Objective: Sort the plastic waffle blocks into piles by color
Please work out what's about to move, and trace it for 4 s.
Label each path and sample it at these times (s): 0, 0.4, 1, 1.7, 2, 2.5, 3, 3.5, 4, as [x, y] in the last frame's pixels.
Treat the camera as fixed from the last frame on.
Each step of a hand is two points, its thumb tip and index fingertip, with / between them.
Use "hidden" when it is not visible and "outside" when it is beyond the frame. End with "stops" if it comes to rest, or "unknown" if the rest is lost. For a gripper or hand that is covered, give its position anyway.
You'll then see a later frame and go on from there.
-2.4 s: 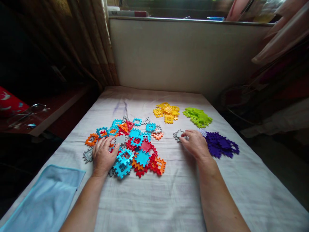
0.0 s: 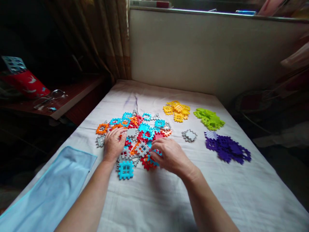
gray window waffle block: [142, 149] [140, 147] [190, 132] [189, 134] [189, 134] [189, 134] [189, 134] [189, 134] hidden
solid gray waffle block: hidden hidden hidden hidden hidden hidden hidden [146, 141] [186, 128]

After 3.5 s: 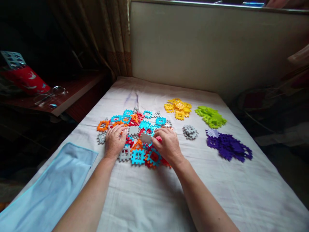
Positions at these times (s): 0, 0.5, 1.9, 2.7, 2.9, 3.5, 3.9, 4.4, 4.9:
solid gray waffle block: [146, 139] [187, 126] [183, 129] stops
gray waffle block: hidden hidden hidden hidden [137, 162] [190, 135] [189, 137] stops
blue window waffle block: [138, 157] [138, 157] [140, 158] hidden hidden [154, 158] stops
blue frame waffle block: [154, 157] [154, 157] hidden [169, 158] stops
right hand: [152, 138]/[152, 140] [195, 129]/[194, 130] [142, 165]/[140, 152] [138, 161]/[139, 161] [137, 158]/[138, 160] [190, 138]/[189, 138] [188, 138]/[187, 138] [141, 150]/[138, 145] [127, 161]/[126, 156]

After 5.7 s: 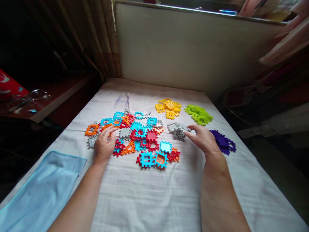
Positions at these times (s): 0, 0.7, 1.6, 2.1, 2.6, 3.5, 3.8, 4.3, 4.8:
gray frame waffle block: [91, 142] [97, 134] [107, 134] [112, 140] [139, 143] [175, 129] [174, 130] [174, 130] hidden
left hand: [114, 133]/[117, 130] [99, 135]/[95, 127] [101, 135]/[93, 125] [119, 140]/[113, 135] [145, 147]/[138, 127] [129, 140]/[128, 132] [129, 140]/[129, 133] [130, 141]/[128, 139] [127, 136]/[124, 131]
right hand: [185, 132]/[187, 128] [182, 130]/[183, 127] [174, 129]/[172, 125] [162, 133]/[159, 130] [145, 141]/[144, 139] [183, 129]/[180, 125] [178, 128]/[176, 125] [181, 126]/[178, 124] [177, 126]/[174, 125]

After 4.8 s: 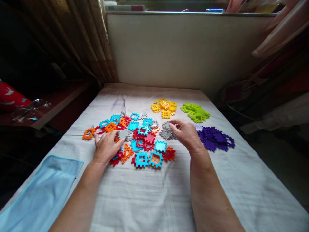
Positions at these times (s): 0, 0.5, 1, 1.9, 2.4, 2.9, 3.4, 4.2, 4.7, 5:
solid gray waffle block: [123, 134] [144, 134] [177, 125] [175, 126] hidden hidden hidden hidden hidden hidden
gray window waffle block: [129, 137] [129, 137] [129, 137] [142, 134] [175, 126] [174, 127] hidden hidden hidden hidden
gray triangular waffle block: hidden hidden hidden hidden hidden hidden hidden [112, 134] [160, 145] [178, 140]
blue window waffle block: [142, 159] [142, 159] [142, 159] [142, 159] [142, 159] [140, 160] [123, 171] stops
left hand: [122, 138]/[120, 133] [140, 141]/[137, 130] [129, 141]/[127, 132] [138, 140]/[136, 127] [145, 148]/[144, 136] [142, 147]/[142, 140] [111, 136]/[110, 131] [117, 140]/[113, 126] [157, 157]/[159, 138] [158, 158]/[160, 153]
right hand: [170, 125]/[168, 124] [150, 135]/[148, 131] [182, 127]/[181, 125] [150, 132]/[149, 128] [178, 125]/[177, 120] [169, 135]/[171, 140] [152, 148]/[153, 145] [159, 146]/[155, 146] [165, 144]/[163, 140] [180, 139]/[182, 132]

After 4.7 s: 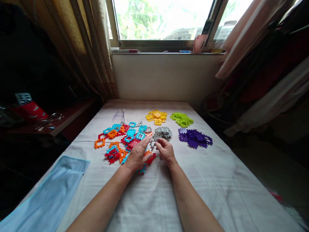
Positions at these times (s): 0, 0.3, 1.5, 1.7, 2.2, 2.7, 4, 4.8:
gray triangular waffle block: [154, 144] [168, 142] stops
gray triangular waffle block: hidden hidden hidden [122, 125] [131, 119] [166, 129] [164, 129] hidden
gray square waffle block: hidden hidden [149, 129] [149, 129] [149, 129] hidden [149, 128] [157, 131]
left hand: [151, 154]/[152, 139] [152, 155]/[154, 152] [122, 127]/[123, 125] [122, 128]/[122, 126] [132, 122]/[131, 121] [166, 137]/[165, 133] [149, 132]/[147, 133] [155, 129]/[155, 129]
right hand: [156, 142]/[155, 141] [169, 139]/[171, 135] [178, 135]/[177, 133] stops

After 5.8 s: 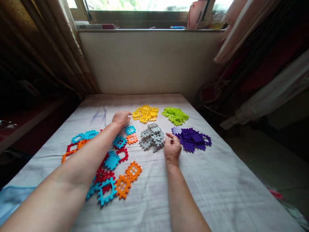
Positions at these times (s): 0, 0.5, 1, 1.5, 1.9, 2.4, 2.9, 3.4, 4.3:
gray triangular waffle block: [126, 125] [126, 124] [136, 123] [148, 131] [149, 133] hidden hidden hidden hidden
left hand: [129, 118]/[131, 116] [123, 128]/[122, 127] [132, 126]/[131, 126] [149, 133]/[148, 128] [131, 139]/[133, 135] [120, 130]/[119, 125] [115, 144]/[116, 136] [89, 155]/[87, 149] [112, 195]/[104, 170]
right hand: [168, 137]/[165, 135] [167, 137]/[165, 135] [168, 137]/[165, 134] [167, 137]/[165, 134] [167, 137]/[165, 135] [168, 137]/[165, 135] [168, 137]/[165, 135] [147, 152]/[143, 148] [129, 188]/[128, 178]

